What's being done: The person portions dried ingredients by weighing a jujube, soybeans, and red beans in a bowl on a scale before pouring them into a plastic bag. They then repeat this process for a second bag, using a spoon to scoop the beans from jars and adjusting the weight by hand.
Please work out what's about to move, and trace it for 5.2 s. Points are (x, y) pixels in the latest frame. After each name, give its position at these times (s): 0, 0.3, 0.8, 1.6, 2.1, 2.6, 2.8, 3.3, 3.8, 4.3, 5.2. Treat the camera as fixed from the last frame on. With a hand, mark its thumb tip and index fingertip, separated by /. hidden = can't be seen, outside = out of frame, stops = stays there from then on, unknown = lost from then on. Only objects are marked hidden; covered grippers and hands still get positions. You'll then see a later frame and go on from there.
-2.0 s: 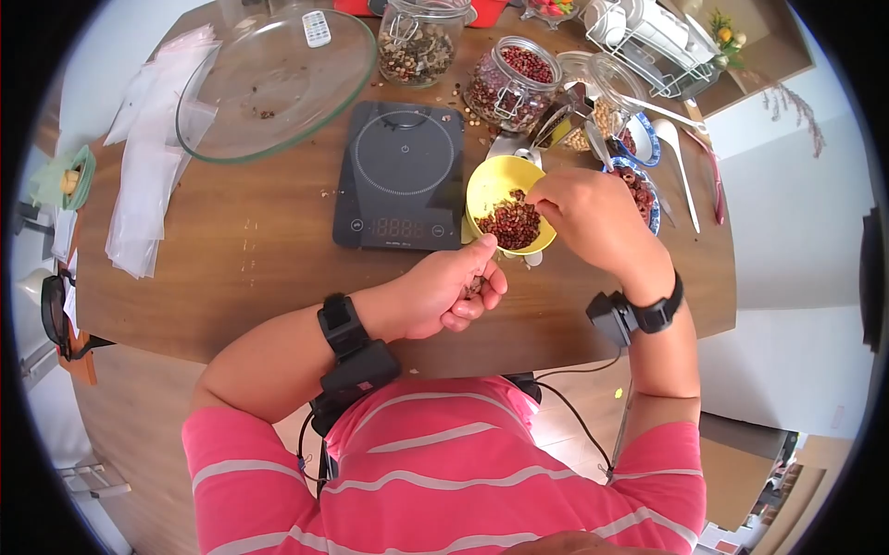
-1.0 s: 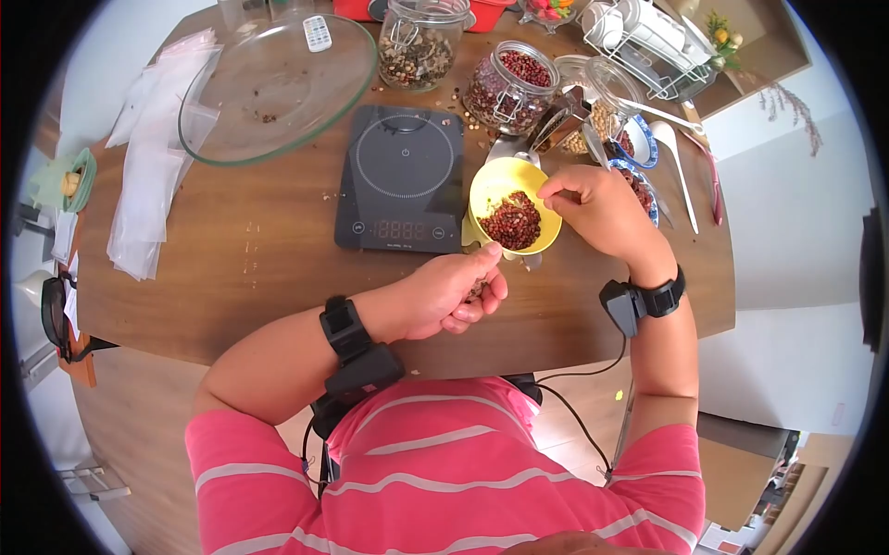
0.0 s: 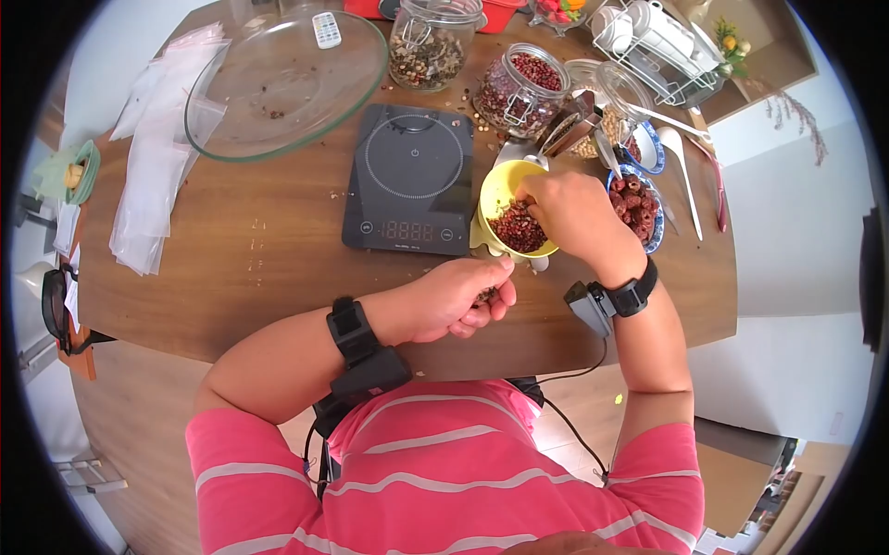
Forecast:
left hand: (507, 258)/(507, 303) (507, 255)/(507, 301) (509, 261)/(507, 304) (497, 241)/(507, 292) (488, 229)/(511, 279) (511, 284)/(515, 306) (510, 302)/(520, 313) (508, 319)/(517, 331) (505, 318)/(515, 329) (501, 247)/(509, 298) (506, 250)/(508, 303)
right hand: (536, 201)/(528, 195) (550, 193)/(541, 188) (530, 205)/(529, 198) (549, 234)/(546, 224) (511, 283)/(506, 273) (542, 221)/(538, 208) (529, 223)/(523, 208) (519, 212)/(508, 203) (523, 204)/(521, 201) (564, 218)/(561, 206) (546, 190)/(534, 194)

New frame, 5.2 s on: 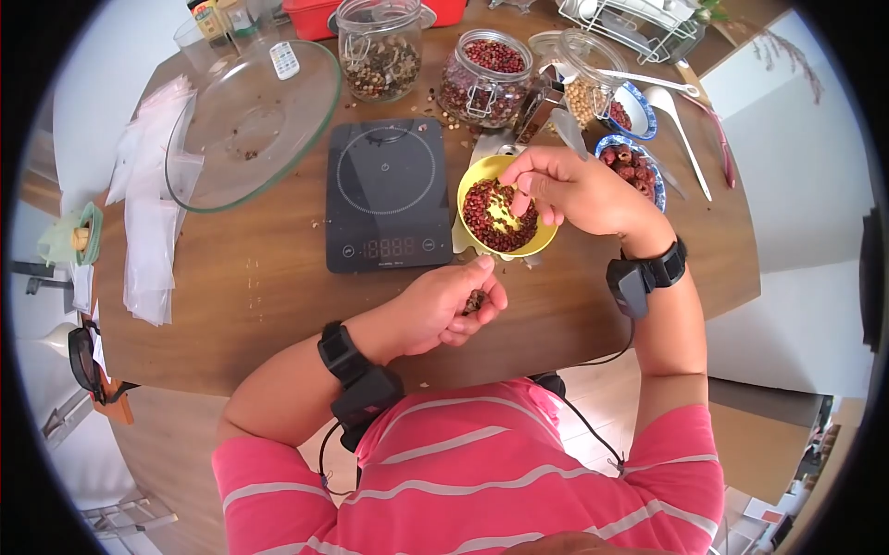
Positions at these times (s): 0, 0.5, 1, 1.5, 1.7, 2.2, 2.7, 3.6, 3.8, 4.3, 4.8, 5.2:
yellow plastic bowl: (506, 207) (506, 207) (506, 207) (506, 207) (506, 207) (506, 207) (506, 207) (506, 207) (506, 207) (506, 207) (506, 207) (526, 208)
right hand: (520, 182)/(509, 188) (520, 202)/(512, 195) (498, 213)/(487, 203) (507, 201)/(512, 202) (514, 237)/(507, 225) (509, 221)/(505, 219) (516, 251)/(512, 239) (511, 199)/(507, 194) (492, 214)/(485, 207) (502, 205)/(502, 200) (554, 195)/(556, 184) (573, 193)/(570, 185)

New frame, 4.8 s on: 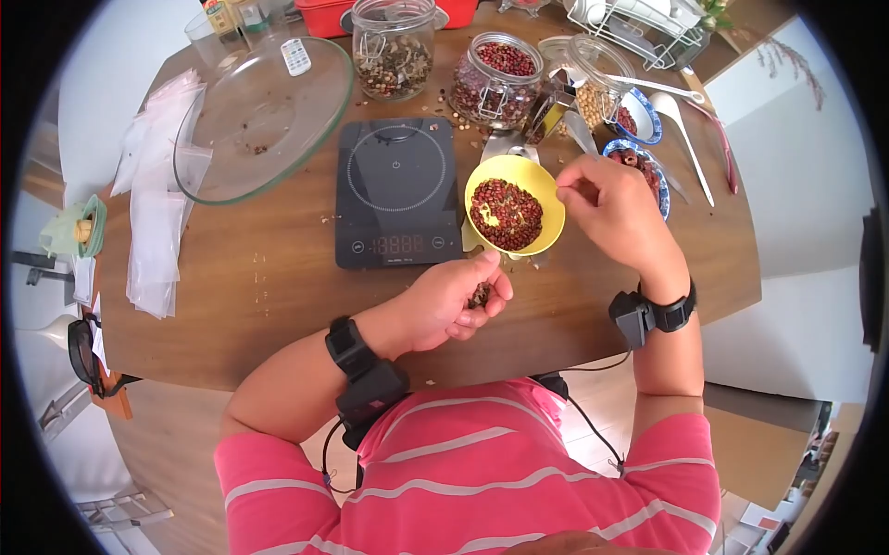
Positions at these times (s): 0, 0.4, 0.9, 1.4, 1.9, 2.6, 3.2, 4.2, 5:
yellow plastic bowl: (514, 205) (535, 208) (544, 219) (507, 193) (509, 194) (516, 198) (515, 198) (534, 204) (544, 203)
left hand: (488, 243)/(504, 295) (500, 269)/(498, 310) (488, 284)/(499, 295) (493, 297)/(501, 306) (491, 297)/(502, 307) (484, 289)/(488, 302) outside (511, 259)/(521, 238) (460, 227)/(467, 214)
right hand: (563, 196)/(565, 185) (581, 194)/(578, 186) (585, 201)/(577, 194) (547, 185)/(547, 173) (549, 189)/(550, 176) (557, 170)/(547, 176) (554, 176)/(547, 187) (572, 184)/(564, 184) (576, 189)/(563, 181)

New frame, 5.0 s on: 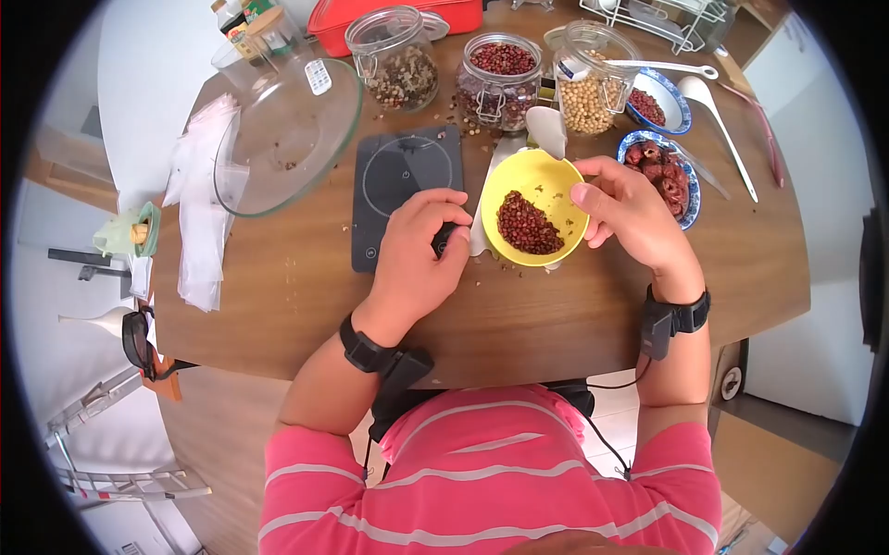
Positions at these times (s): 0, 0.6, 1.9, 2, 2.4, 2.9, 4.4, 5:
yellow plastic bowl: (535, 207) (596, 185) (735, 97) (713, 95) (689, 87) (695, 85) (530, 217) (521, 211)
left hand: (456, 234)/(461, 221) (458, 234)/(464, 223) (458, 237)/(460, 229) (458, 236)/(459, 226) (460, 236)/(462, 228) (461, 234)/(464, 225) (494, 267)/(494, 252) (469, 246)/(473, 232)
right hand: (570, 190)/(566, 181) (647, 165)/(629, 165) (765, 106)/(757, 115) (738, 100)/(738, 110) (698, 90)/(724, 88) (703, 93)/(729, 88) (574, 227)/(567, 221) (589, 255)/(587, 237)

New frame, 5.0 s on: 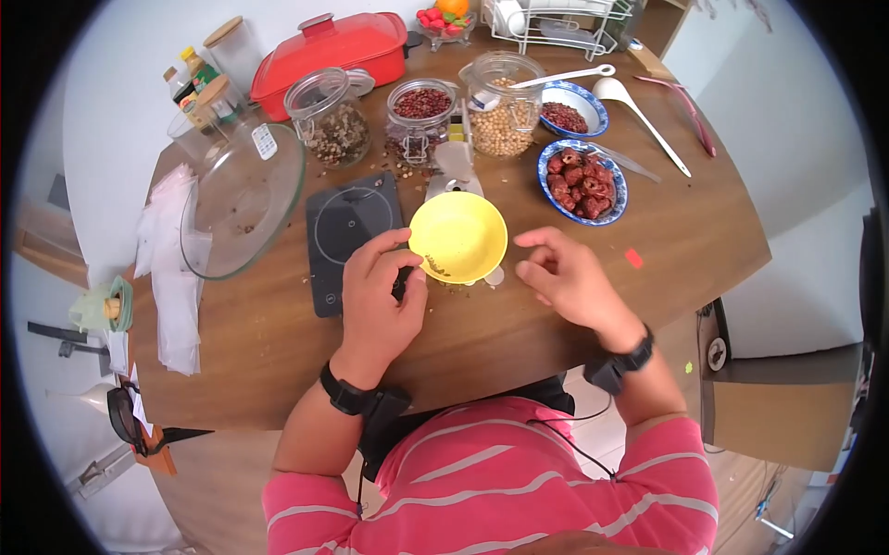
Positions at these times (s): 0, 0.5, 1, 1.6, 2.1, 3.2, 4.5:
blue-and-white bowl of red beans: (571, 111) (571, 111) (560, 96) (512, 75) (497, 69) (476, 69) (476, 69)
white long-handled measuring spoon: (558, 78) (558, 78) (558, 78) (558, 78) (558, 78) (558, 78) (524, 48)
left hand: (413, 275)/(414, 262) (398, 272)/(399, 256) (391, 271)/(390, 249) (390, 270)/(389, 249) (389, 270)/(388, 247) (402, 271)/(405, 254) (408, 274)/(401, 245)
right hand: (524, 262)/(520, 247) (606, 105)/(618, 113) (583, 92)/(588, 102) (563, 88)/(565, 87) (538, 74)/(537, 70) (563, 74)/(562, 79) (534, 29)/(548, 43)

